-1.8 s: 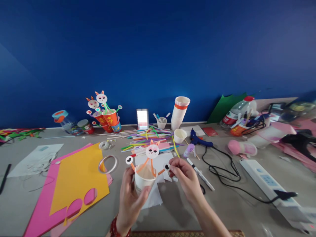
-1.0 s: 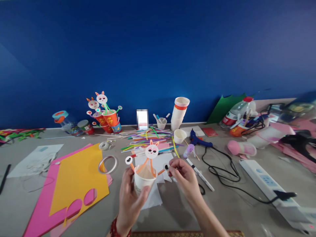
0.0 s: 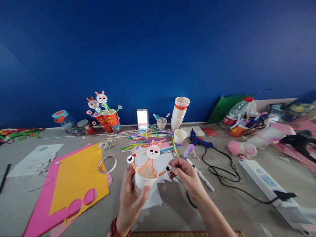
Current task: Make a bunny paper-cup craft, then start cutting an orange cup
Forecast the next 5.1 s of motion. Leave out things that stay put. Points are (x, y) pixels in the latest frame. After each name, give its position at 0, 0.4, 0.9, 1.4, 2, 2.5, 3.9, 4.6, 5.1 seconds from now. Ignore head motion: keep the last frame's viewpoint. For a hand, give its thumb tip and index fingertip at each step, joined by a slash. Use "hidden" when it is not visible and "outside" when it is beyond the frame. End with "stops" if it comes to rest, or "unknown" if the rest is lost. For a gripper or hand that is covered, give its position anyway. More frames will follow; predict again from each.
white paper-cup bunny craft: (146, 179) (147, 180) (148, 182) (148, 183) (146, 186) (145, 192) (146, 189) stops
left hand: (147, 181)/(142, 168) (147, 187)/(137, 168) (150, 190)/(137, 171) (149, 191)/(139, 174) (146, 194)/(141, 177) (138, 197)/(136, 187) (147, 198)/(143, 180) (148, 199)/(143, 180) (149, 200)/(140, 181)
right hand: (171, 168)/(173, 170) (170, 169)/(169, 170) (166, 171)/(168, 175) (167, 173)/(168, 176) (168, 182)/(167, 180) (176, 201)/(169, 191) (177, 187)/(173, 183) stops

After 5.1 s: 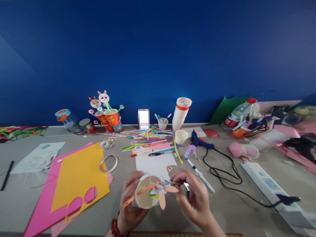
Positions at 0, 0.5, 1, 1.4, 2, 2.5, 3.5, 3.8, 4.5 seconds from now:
white paper-cup bunny craft: (149, 191) (149, 191) (150, 191) (149, 190) (141, 178) (142, 174) (148, 179) (148, 179) (141, 172)
left hand: (149, 200)/(141, 181) (150, 200)/(142, 182) (150, 201)/(142, 183) (149, 200)/(146, 181) (136, 177)/(137, 165) (143, 177)/(138, 164) (151, 184)/(143, 167) (150, 182)/(143, 166) (141, 175)/(136, 163)
right hand: (177, 187)/(176, 186) (177, 187)/(176, 185) (177, 187)/(177, 187) (178, 187)/(175, 181) (176, 176)/(174, 172) (163, 171)/(163, 175) (160, 169)/(162, 173) (160, 172)/(160, 174) (146, 196)/(150, 198)

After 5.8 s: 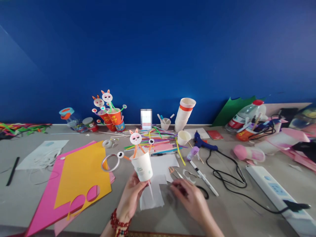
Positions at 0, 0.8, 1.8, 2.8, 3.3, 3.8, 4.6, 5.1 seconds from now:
white paper-cup bunny craft: (142, 164) (142, 159) (156, 165) (156, 166) (151, 156) (151, 159) (149, 158) (150, 161)
black-handled scissors: (192, 185) (195, 190) (171, 202) (173, 197) (171, 184) (174, 181) stops
left hand: (149, 179)/(146, 171) (147, 174)/(145, 165) (155, 185)/(157, 169) (157, 183)/(159, 170) (152, 173)/(153, 161) (152, 173)/(153, 159) (153, 172)/(152, 162) (150, 173)/(153, 161)
right hand: (173, 187)/(173, 188) (200, 197)/(200, 196) (180, 213)/(182, 204) (178, 205)/(184, 198) (177, 188)/(180, 187) (181, 184)/(180, 177) (153, 179)/(154, 181) (151, 178)/(153, 183)

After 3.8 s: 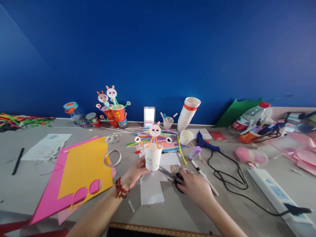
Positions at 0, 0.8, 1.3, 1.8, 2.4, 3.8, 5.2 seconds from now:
white paper-cup bunny craft: (153, 156) (151, 155) (151, 158) (150, 157) (152, 158) (140, 145) (96, 127)
left hand: (154, 170)/(155, 157) (155, 169)/(154, 159) (152, 169)/(155, 158) (151, 167)/(154, 156) (152, 167)/(156, 158) (142, 156)/(140, 140) (103, 130)/(96, 125)
right hand: (182, 182)/(180, 175) (154, 175)/(155, 178) (152, 175)/(154, 180) (152, 176)/(154, 182) (152, 173)/(155, 180) (156, 174)/(154, 175) (157, 174)/(156, 178)

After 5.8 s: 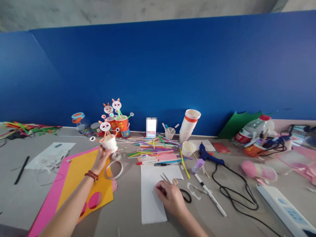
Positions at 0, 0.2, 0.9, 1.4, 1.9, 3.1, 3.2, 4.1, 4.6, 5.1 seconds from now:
white paper-cup bunny craft: (109, 142) (106, 136) (111, 137) (110, 137) (110, 137) (117, 157) (121, 158) (115, 157) stops
large thin tape roll: (114, 170) (114, 170) (114, 170) (114, 170) (114, 170) (99, 166) (100, 166) (96, 166) stops
left hand: (111, 148)/(108, 141) (108, 144)/(105, 137) (111, 143)/(109, 136) (116, 145)/(108, 136) (114, 142)/(107, 136) (117, 163)/(112, 156) (119, 164)/(115, 157) (112, 163)/(108, 159) (117, 163)/(114, 154) (148, 156)/(150, 158)
right hand: (158, 189)/(157, 193) (158, 189)/(157, 192) (158, 189)/(157, 193) (158, 189)/(157, 193) (158, 189)/(157, 192) (158, 189)/(157, 193) (158, 189)/(157, 193) (159, 190)/(157, 193) (160, 186)/(159, 191) (165, 180)/(164, 185)

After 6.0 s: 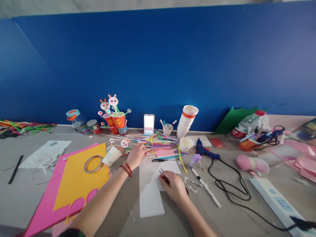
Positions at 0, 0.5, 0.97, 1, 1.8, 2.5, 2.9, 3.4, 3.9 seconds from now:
white wrapped straw: hidden (151, 148) (159, 157) (164, 161) (185, 177) (169, 184) (166, 188) (165, 186) (165, 183)
left hand: (145, 153)/(146, 153) (145, 151)/(146, 152) (143, 161)/(145, 160) (145, 165)/(147, 164) (150, 184)/(153, 192) (149, 193)/(147, 199) (141, 196)/(141, 201) (155, 190)/(154, 194) (147, 187)/(146, 191)
right hand: (162, 177)/(161, 181) (162, 177)/(161, 181) (160, 176)/(158, 171) (162, 175)/(159, 171) (173, 175)/(167, 180) (194, 170)/(186, 176) (190, 174)/(183, 181) (179, 177)/(172, 184) (185, 174)/(179, 180)

